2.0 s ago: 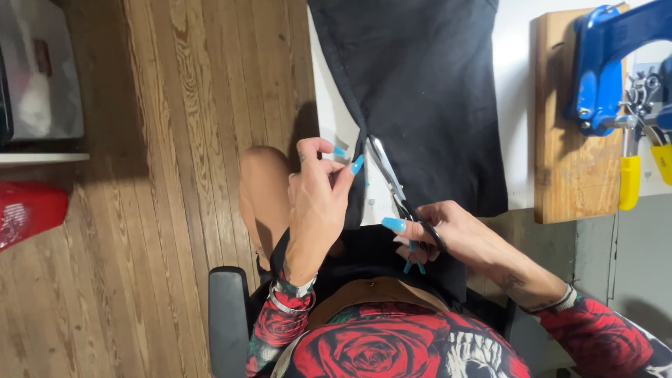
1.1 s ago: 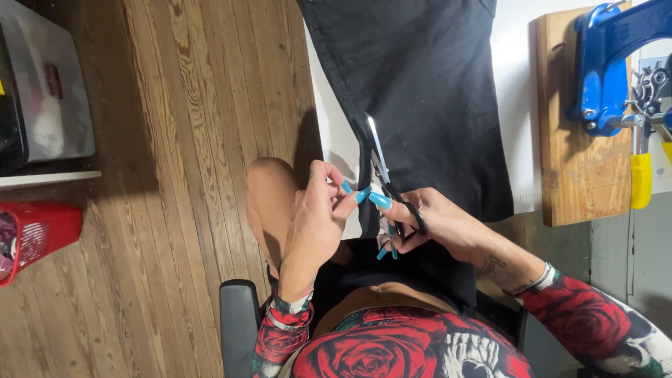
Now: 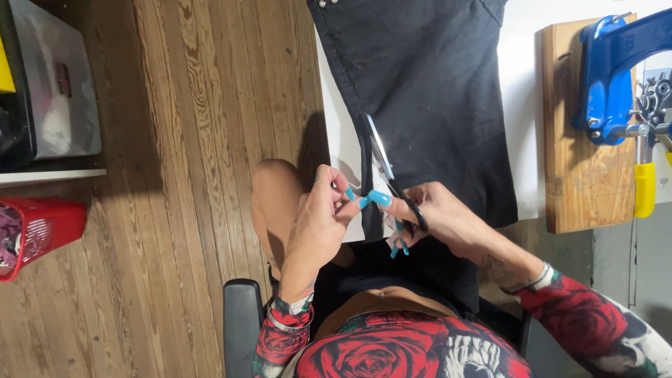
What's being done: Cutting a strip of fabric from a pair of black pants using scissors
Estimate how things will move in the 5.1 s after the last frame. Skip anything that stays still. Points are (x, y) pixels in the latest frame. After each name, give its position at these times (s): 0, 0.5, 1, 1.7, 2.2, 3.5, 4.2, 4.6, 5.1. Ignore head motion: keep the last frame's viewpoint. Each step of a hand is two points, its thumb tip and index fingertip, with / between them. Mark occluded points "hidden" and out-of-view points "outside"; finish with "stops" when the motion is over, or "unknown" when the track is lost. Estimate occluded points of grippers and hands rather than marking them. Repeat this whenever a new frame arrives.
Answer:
black-handled metal scissors: (388, 180) (384, 173) (381, 174) (375, 159) (370, 148) (358, 114) (351, 104) (350, 99) (353, 97)
black studded pants: (424, 82) (422, 80) (420, 81) (420, 81) (418, 80) (417, 74) stops
left hand: (358, 201)/(341, 192) (356, 202)/(341, 193) (354, 205)/(339, 196) (355, 204)/(337, 194) (352, 205)/(335, 196) (350, 212)/(332, 201) (348, 211)/(330, 200) (348, 211)/(330, 201) (341, 208)/(325, 197)
right hand: (371, 200)/(398, 224) (363, 191)/(391, 218) (362, 201)/(392, 223) (354, 178)/(382, 203) (346, 170)/(378, 194) (338, 131)/(366, 163) (327, 125)/(360, 154) (328, 115)/(358, 146) (333, 112)/(362, 152)

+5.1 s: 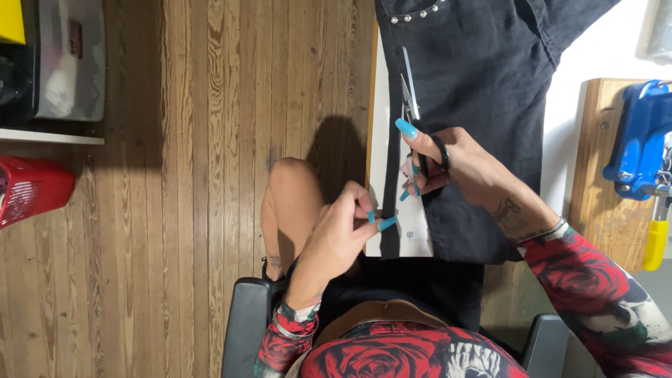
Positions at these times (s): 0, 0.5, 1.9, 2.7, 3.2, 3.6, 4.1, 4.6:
black-handled metal scissors: (413, 116) (541, 212) (545, 206) stops
black studded pants: (475, 102) (486, 87) (506, 55) (509, 48) (506, 49) (503, 57) (494, 73) (492, 72)
left hand: (385, 223)/(369, 209) (340, 40)/(330, 2) outside outside outside outside outside outside
right hand: (399, 129)/(415, 171) (531, 252)/(535, 248) (415, 104)/(445, 42) (404, 43)/(433, 11) (386, 67)/(406, 47) (383, 71)/(399, 54) (373, 142)/(382, 108) (373, 160)/(379, 126)

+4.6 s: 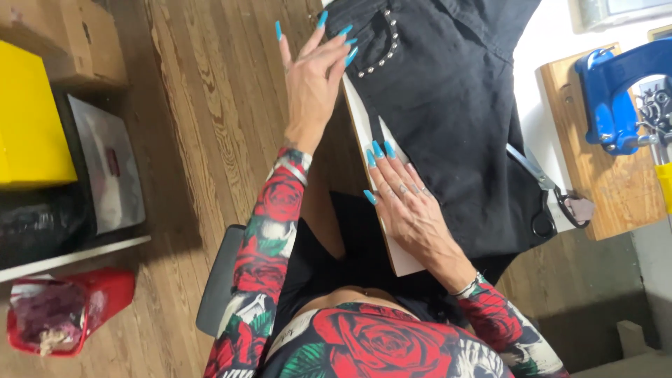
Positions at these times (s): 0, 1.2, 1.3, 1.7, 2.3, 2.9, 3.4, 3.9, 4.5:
black-handled metal scissors: (546, 184) (546, 184) (546, 184) (539, 187) (558, 206) (480, 195) (418, 158) (427, 161) (408, 156)
left hand: (345, 56)/(353, 48) (377, 131)/(345, 42) (379, 134)/(344, 43) (375, 133)/(337, 45) (381, 128)/(343, 40) (373, 133)/(335, 42) (367, 130)/(334, 40) (362, 127)/(331, 39) (365, 129)/(329, 42)
right hand: (374, 195)/(370, 167) (578, 223)/(589, 198) (570, 224)/(573, 212) (557, 234)/(544, 220) (560, 249)/(573, 242) (494, 229)/(491, 213) (410, 167)/(421, 190) (441, 166)/(449, 170) (393, 174)/(401, 195)

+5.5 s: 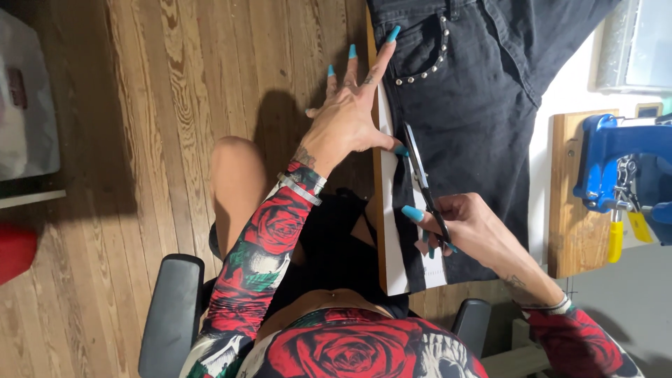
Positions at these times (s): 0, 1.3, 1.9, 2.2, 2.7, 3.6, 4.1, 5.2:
black-handled metal scissors: (423, 183) (421, 181) (423, 184) (422, 186) (424, 183) (409, 166) (410, 156) (406, 147)
right hand: (407, 210)/(414, 230) (409, 206)/(414, 229) (408, 203)/(415, 233) (411, 208)/(418, 234) (418, 204)/(425, 228) (391, 187)/(417, 212) (395, 175)/(414, 206) (385, 165)/(411, 194)

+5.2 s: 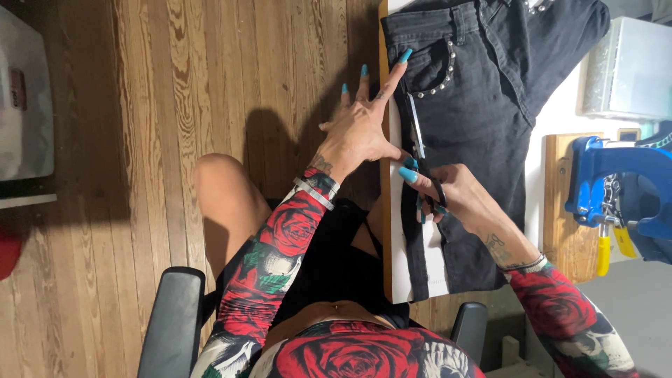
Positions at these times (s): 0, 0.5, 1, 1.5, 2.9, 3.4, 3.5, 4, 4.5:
black-handled metal scissors: (421, 155) (421, 156) (422, 150) (421, 149) (424, 144) (429, 144) (431, 147) (439, 160) (432, 149)
black studded pants: (481, 126) (481, 126) (481, 126) (481, 126) (484, 122) (488, 131) (490, 131) (498, 138) (496, 136)
left hand: (406, 164)/(402, 61) (404, 164)/(402, 61) (409, 168)/(400, 60) (408, 169)/(398, 60) (404, 177)/(391, 186) (398, 199)/(391, 224) (397, 199)/(390, 226) (405, 206)/(396, 235) (400, 210)/(391, 236)
right hand: (401, 172)/(424, 199) (405, 173)/(425, 203) (410, 167)/(425, 194) (408, 165)/(425, 191) (417, 159)/(424, 187) (423, 159)/(424, 190) (427, 161)/(427, 192) (425, 173)/(432, 202) (421, 163)/(429, 192)

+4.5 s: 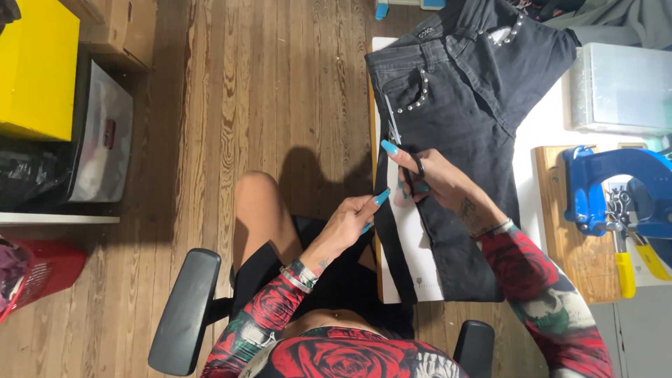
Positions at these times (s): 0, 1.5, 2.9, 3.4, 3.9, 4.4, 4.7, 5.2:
black-handled metal scissors: (396, 139) (388, 134) (386, 130) (393, 129) (395, 137) (376, 107) stops
black studded pants: (463, 134) (461, 134) (456, 131) (455, 119) (458, 119) (452, 119) stops
left hand: (380, 200)/(372, 223) (378, 205)/(369, 230) (338, 117)/(341, 124) (365, 85)/(369, 108) (368, 100)/(370, 115) (365, 95)/(369, 112) (367, 96)/(370, 113) (366, 101)/(371, 116)
right hand: (385, 148)/(400, 179) (376, 143)/(394, 175) (373, 139)/(390, 166) (387, 137)/(395, 171) (389, 149)/(396, 183) (366, 112)/(375, 153) (364, 109)/(370, 150) (363, 115)/(374, 150)

